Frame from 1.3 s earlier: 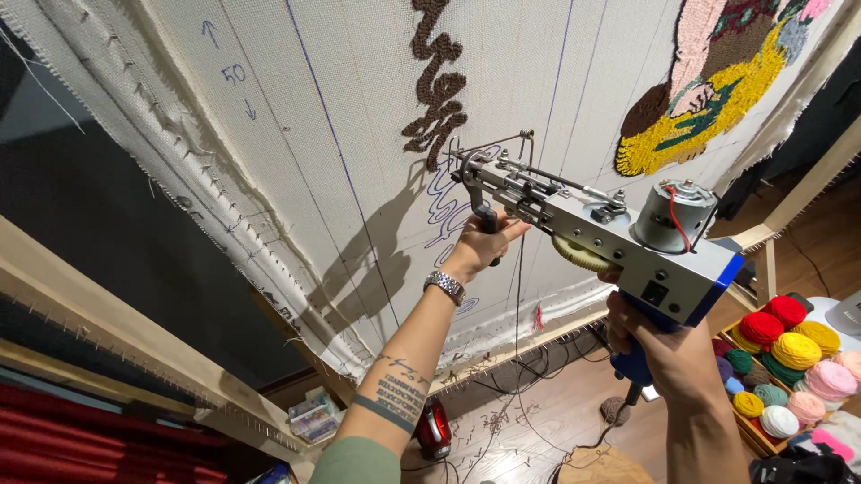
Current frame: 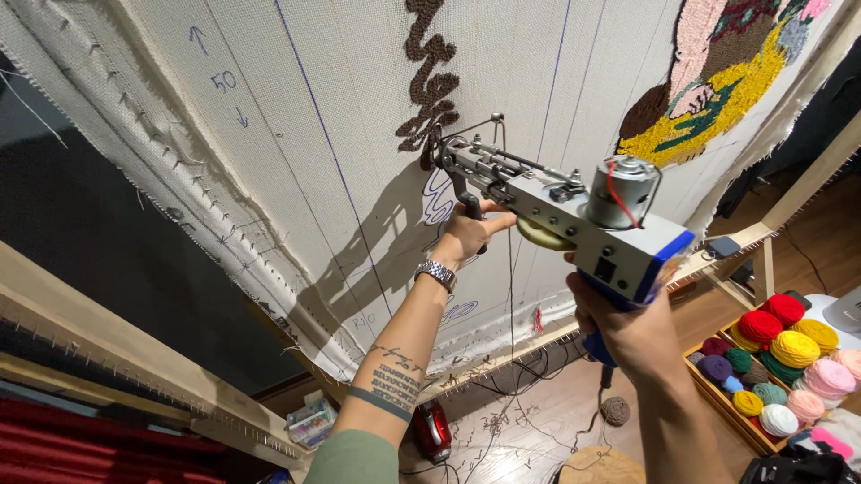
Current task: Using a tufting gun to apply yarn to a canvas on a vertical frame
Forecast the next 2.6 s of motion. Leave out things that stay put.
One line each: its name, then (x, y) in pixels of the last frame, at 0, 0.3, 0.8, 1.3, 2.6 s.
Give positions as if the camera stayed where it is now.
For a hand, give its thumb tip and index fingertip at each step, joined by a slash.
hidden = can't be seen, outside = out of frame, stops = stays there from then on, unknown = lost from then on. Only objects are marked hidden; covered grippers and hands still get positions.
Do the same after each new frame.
silver and blue tufting gun: (572, 226) (551, 217) (551, 214) (596, 220) (468, 267)
left hand: (516, 216)/(510, 210) (502, 207)/(496, 199) (498, 200)/(494, 191) (521, 207)/(518, 204) (382, 284)/(400, 298)
right hand: (568, 276)/(575, 283) (543, 268)/(553, 296) (539, 251)/(556, 285) (601, 280)/(610, 279) (516, 178)/(497, 153)

